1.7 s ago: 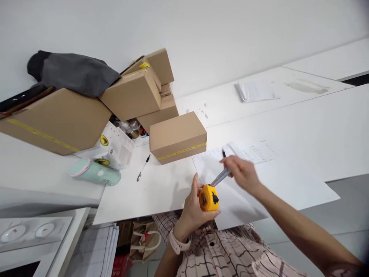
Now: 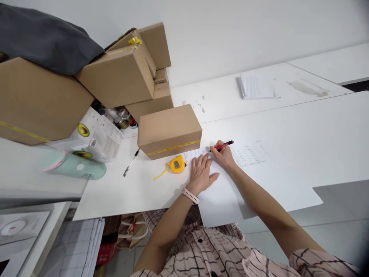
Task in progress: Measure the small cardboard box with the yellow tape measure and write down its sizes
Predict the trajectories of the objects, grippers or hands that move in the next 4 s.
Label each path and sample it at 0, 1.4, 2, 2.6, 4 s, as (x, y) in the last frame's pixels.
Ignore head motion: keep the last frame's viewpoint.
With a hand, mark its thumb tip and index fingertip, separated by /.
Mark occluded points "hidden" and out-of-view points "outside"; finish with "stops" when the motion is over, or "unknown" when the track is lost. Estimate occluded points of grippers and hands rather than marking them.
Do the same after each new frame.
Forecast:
red and black pen: (222, 145) (221, 146) (222, 146) (222, 146) (216, 165)
right hand: (210, 146)/(215, 150) (211, 147)/(215, 151) (211, 147)/(216, 151) (212, 147)/(216, 150) (224, 162)/(213, 156)

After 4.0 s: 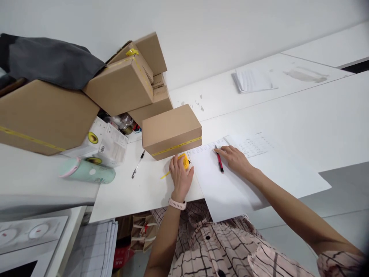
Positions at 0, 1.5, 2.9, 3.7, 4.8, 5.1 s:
yellow tape measure: (184, 161) (134, 135) (183, 155) (185, 151) (167, 159) (186, 159)
small cardboard box with yellow tape: (172, 132) (172, 132) (172, 132) (172, 132) (171, 122) (169, 122)
red and black pen: (219, 159) (209, 161) stops
left hand: (192, 167)/(187, 157) (125, 130)/(126, 133) (178, 150)/(187, 147) (181, 143)/(187, 143) (169, 159)/(166, 148) (190, 157)/(187, 149)
right hand: (227, 156)/(215, 151) (190, 115)/(194, 117) (169, 108)/(169, 111) (169, 111)/(169, 112) (182, 97)/(180, 101) (183, 101)/(172, 94)

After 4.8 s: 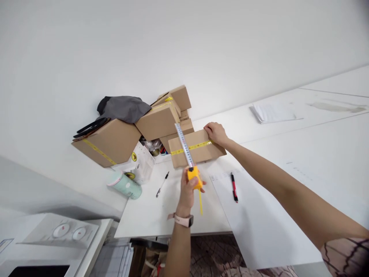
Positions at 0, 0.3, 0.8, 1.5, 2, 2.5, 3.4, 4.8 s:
yellow tape measure: (194, 178) (211, 180) (214, 180) (206, 191) (228, 231) (221, 205) (193, 185) (193, 185)
red and black pen: (234, 187) (234, 187) (234, 187) (234, 187) (234, 187) (235, 186) (256, 157) (252, 167)
left hand: (197, 177)/(194, 168) (215, 178)/(211, 171) (220, 181)/(214, 173) (212, 195)/(205, 179) (240, 254)/(229, 215) (229, 216)/(211, 186) (251, 193)/(250, 183) (255, 192)/(248, 183)
right hand: (207, 128)/(204, 130) (207, 131)/(199, 125) (206, 131)/(195, 130) (199, 141)/(199, 134) (246, 148)/(236, 147) (233, 183)/(235, 185) (243, 160)/(248, 165) (241, 169)/(247, 172)

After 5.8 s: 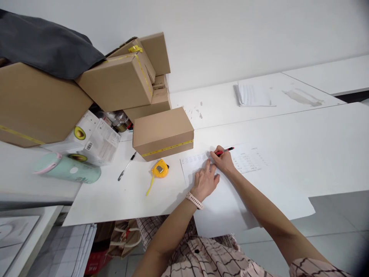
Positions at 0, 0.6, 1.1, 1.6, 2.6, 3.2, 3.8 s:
yellow tape measure: (160, 168) (160, 168) (160, 168) (160, 168) (162, 169) (131, 148) (118, 137)
red and black pen: (222, 152) (222, 151) (223, 151) (222, 152) (203, 165) (199, 169) (199, 169)
left hand: (218, 176)/(214, 166) (219, 176)/(215, 166) (218, 176)/(215, 166) (218, 176)/(215, 166) (169, 175)/(159, 164) (126, 149)/(128, 144) (112, 132)/(112, 131)
right hand: (211, 153)/(216, 156) (212, 153)/(216, 156) (213, 153)/(217, 156) (213, 153)/(218, 156) (204, 157)/(198, 154) (189, 124)/(194, 125) (181, 117)/(185, 119)

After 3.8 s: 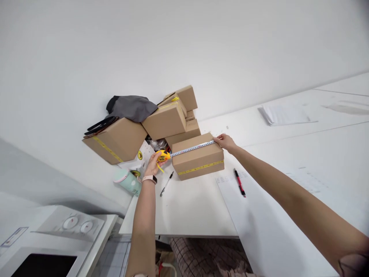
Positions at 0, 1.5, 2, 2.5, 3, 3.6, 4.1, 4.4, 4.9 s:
yellow tape measure: (164, 157) (204, 172) (206, 175) (206, 176) (177, 180) (204, 186) (219, 193) stops
small cardboard box with yellow tape: (198, 156) (198, 156) (198, 156) (198, 156) (196, 156) (201, 149) stops
left hand: (161, 152)/(161, 152) (200, 160)/(206, 165) (201, 164)/(208, 168) (201, 167)/(207, 170) (179, 176)/(176, 174) (205, 185)/(203, 175) (223, 192)/(220, 184) (224, 194)/(220, 184) (225, 196)/(220, 185)
right hand: (213, 139)/(217, 140) (199, 136)/(198, 136) (194, 140)/(194, 137) (194, 138)/(194, 134) (217, 146)/(216, 140) (213, 129)/(210, 132) (213, 133)/(201, 129) (209, 134)/(200, 133) (208, 134)/(201, 131)

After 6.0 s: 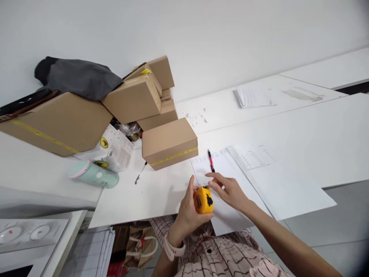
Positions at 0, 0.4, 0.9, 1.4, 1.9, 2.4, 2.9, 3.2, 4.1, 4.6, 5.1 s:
yellow tape measure: (204, 200) (176, 175) (170, 174) stops
red and black pen: (211, 162) (214, 164) (246, 145) (237, 145) stops
left hand: (211, 214)/(191, 176) (181, 180)/(174, 162) (205, 172)/(205, 165) (234, 172)/(229, 161) stops
right hand: (211, 176)/(208, 174) (213, 159)/(210, 157) (236, 137)/(234, 143) (223, 148)/(229, 151) stops

